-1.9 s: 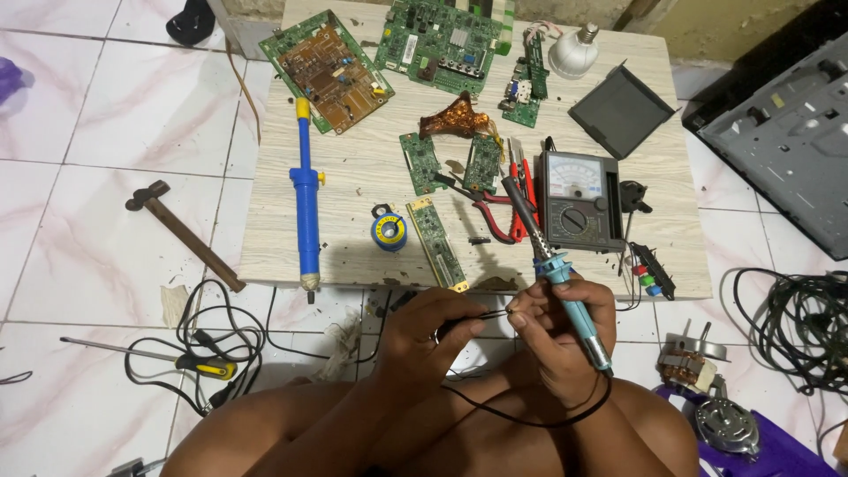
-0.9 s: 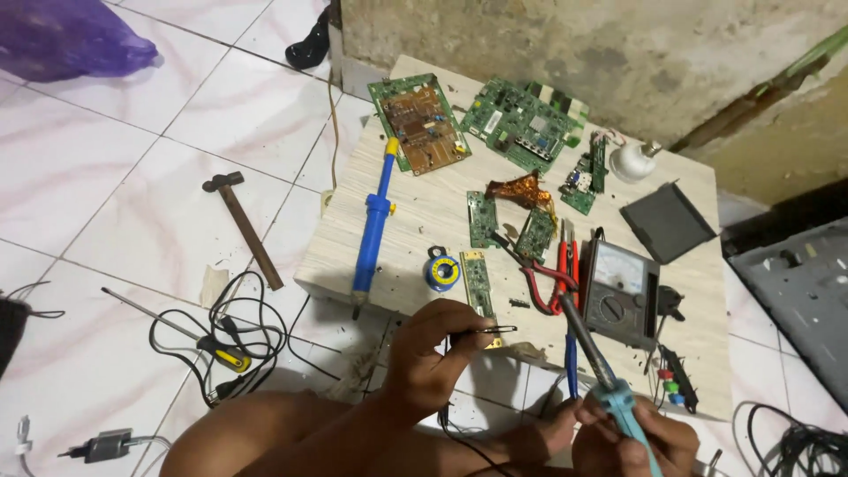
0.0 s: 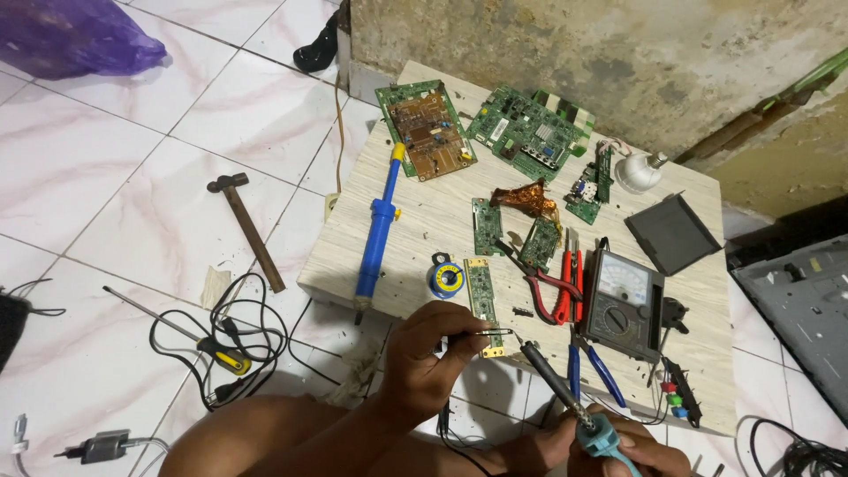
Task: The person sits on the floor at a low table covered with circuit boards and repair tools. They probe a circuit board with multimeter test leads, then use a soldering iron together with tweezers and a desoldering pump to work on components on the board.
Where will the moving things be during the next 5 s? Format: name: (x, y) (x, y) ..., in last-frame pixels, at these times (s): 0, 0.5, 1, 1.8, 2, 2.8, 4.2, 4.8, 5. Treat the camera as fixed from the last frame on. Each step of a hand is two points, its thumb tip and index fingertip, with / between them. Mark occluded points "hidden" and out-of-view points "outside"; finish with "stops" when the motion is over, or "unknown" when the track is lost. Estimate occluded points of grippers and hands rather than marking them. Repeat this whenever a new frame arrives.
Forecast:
light blue soldering iron: (594, 431) (594, 431) (594, 431) (609, 425) (618, 424) (619, 448) (617, 448) (626, 432) (708, 461)
black tweezers: (477, 334) (478, 335) (479, 334) (476, 336) (474, 338) (470, 350) (471, 352) (471, 352) (472, 341)
tiny black electronic component: (510, 331) (511, 331) (512, 330) (511, 334) (511, 338) (513, 362) (513, 363) (515, 362) (512, 348)
left hand: (481, 345)/(483, 331) (484, 344)/(484, 333) (484, 345)/(485, 332) (482, 350)/(487, 338) (479, 351)/(488, 338) (478, 368)/(487, 360) (479, 369)/(486, 363) (480, 368)/(484, 361) (475, 352)/(481, 342)
right hand: (615, 468)/(620, 435) (611, 464)/(618, 431) (609, 462)/(617, 433) (625, 457)/(629, 427) (633, 459)/(623, 422) (643, 475)/(651, 450) outside/(651, 453) (647, 469)/(660, 440) (641, 417)/(656, 407)

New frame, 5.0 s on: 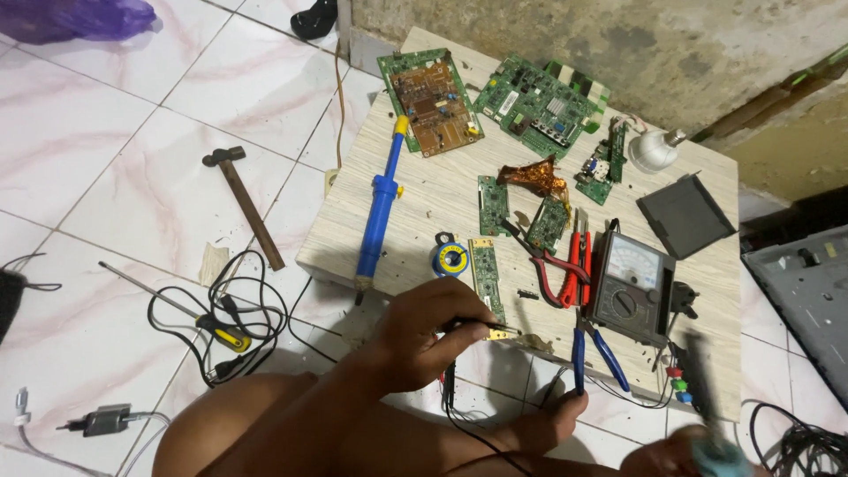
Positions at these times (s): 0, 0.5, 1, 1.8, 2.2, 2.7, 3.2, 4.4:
light blue soldering iron: (717, 448) (623, 407) (616, 409) stops
tiny black electronic component: (519, 331) (512, 321) (508, 317) (513, 321) stops
left hand: (480, 334)/(487, 324) (469, 320)/(474, 311) (472, 328)/(475, 318) (473, 334)/(479, 323) stops
right hand: (649, 402)/(664, 392) (658, 442)/(660, 421) (646, 443)/(650, 427) stops

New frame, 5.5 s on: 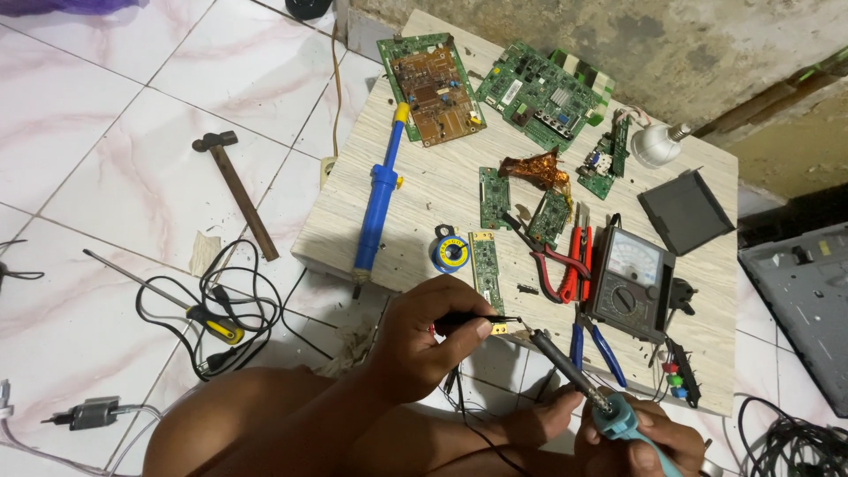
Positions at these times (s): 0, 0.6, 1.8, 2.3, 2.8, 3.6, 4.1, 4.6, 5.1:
light blue soldering iron: (611, 415) (610, 413) (604, 350) (628, 364) (636, 379) (648, 396) (635, 383) (620, 377) (600, 369)
black tweezers: (478, 319) (478, 319) (447, 290) (436, 290) (444, 308) (437, 308) (432, 304) (426, 295) (441, 281)
left hand: (479, 332)/(486, 322) (479, 332)/(485, 322) (460, 296)/(461, 287) (451, 297)/(450, 288) (449, 312)/(449, 310) (434, 321)/(443, 303) (426, 313)/(432, 291) (427, 304)/(444, 275) (452, 299)/(455, 284)
right hand: (643, 448)/(646, 424) (638, 446)/(645, 422) (620, 374)/(625, 359) (647, 398)/(648, 365) (655, 411)/(657, 391) (665, 416)/(663, 401) (647, 413)/(655, 400) (638, 414)/(644, 391) (620, 385)/(588, 397)

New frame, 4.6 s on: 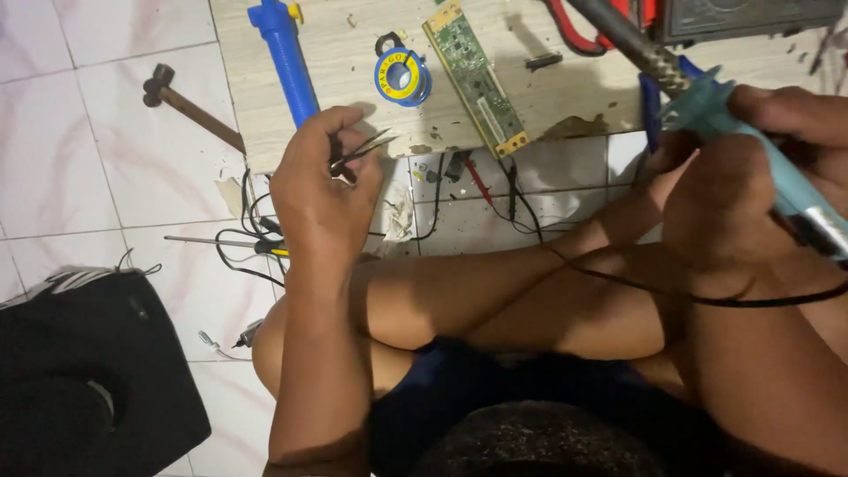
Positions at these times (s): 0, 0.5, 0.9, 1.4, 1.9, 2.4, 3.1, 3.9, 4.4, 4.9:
light blue soldering iron: (698, 106) (677, 100) (709, 90) (692, 87) (692, 97) (698, 96) (697, 125) (595, 167) (681, 132) (656, 144)
black tweezers: (359, 152) (361, 125) (368, 113) (371, 109) (387, 119) (393, 122) (345, 110) (281, 132) (302, 131) (306, 133)
left hand: (374, 160)/(360, 114) (391, 137)/(383, 116) (394, 120)/(383, 102) (400, 119)/(389, 102) (407, 129)/(404, 111) (414, 133)/(413, 118) (371, 120)/(359, 99) (283, 144)/(299, 124) (293, 135)/(315, 121) (296, 138)/(315, 119)
right hand: (739, 159)/(761, 103) (722, 108)/(665, 155) (747, 138)/(802, 95) (732, 142)/(776, 91) (728, 145)/(771, 101) (731, 147)/(773, 94) (760, 149)/(693, 162) (661, 191)/(645, 151) (743, 107)/(658, 177) (702, 125)/(636, 186)

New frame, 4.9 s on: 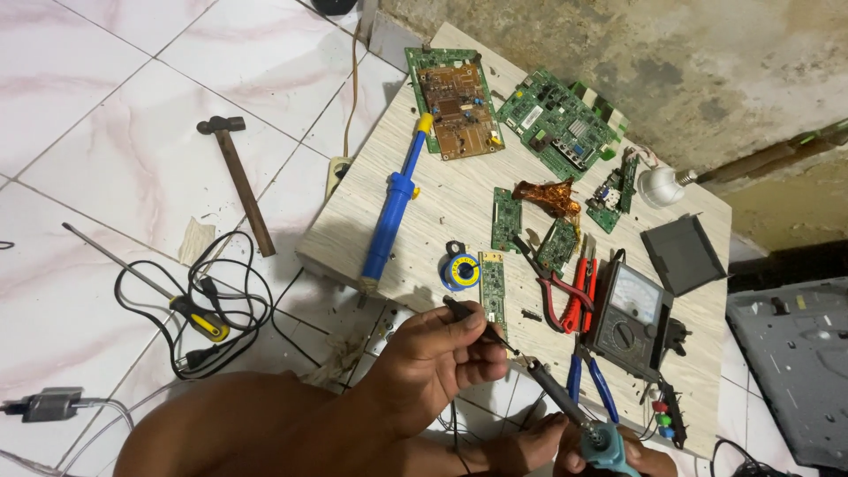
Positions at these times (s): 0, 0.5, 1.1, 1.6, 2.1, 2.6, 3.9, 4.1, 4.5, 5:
right hand: (628, 447)/(576, 461) (630, 447)/(579, 459) (632, 443)/(577, 457) (632, 438)/(585, 455) (630, 440)/(584, 457) (636, 435)/(586, 451) (629, 460)/(614, 450) (632, 444)/(581, 463) (635, 442)/(589, 457) outside/(634, 450)

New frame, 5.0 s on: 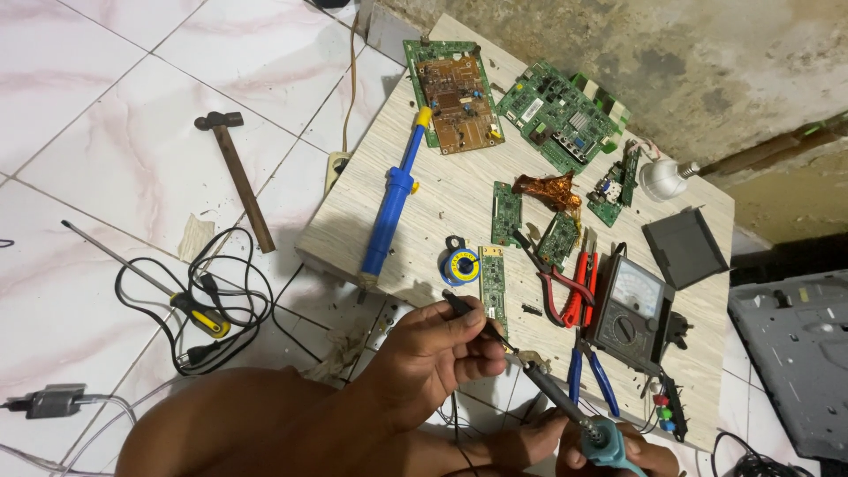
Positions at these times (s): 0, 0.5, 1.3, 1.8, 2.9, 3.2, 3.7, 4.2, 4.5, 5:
black tweezers: (477, 321) (479, 321) (479, 321) (469, 313) (461, 305) (460, 304) (461, 304) (460, 304) (459, 304) (447, 320)
left hand: (474, 318)/(484, 315) (476, 318)/(485, 315) (477, 318)/(486, 316) (470, 319)/(480, 314) (465, 313)/(472, 303) (464, 312)/(473, 303) (465, 312)/(470, 303) (463, 313)/(470, 302) (463, 313)/(466, 299) (468, 340)/(456, 318)
right hand: (632, 476)/(632, 447) (636, 466)/(625, 442) (633, 468)/(632, 442) (635, 459)/(638, 442) (633, 469)/(634, 441) (635, 465)/(633, 441) (635, 467)/(633, 438) (633, 467)/(631, 439) (634, 467)/(632, 439) (652, 471)/(648, 453)

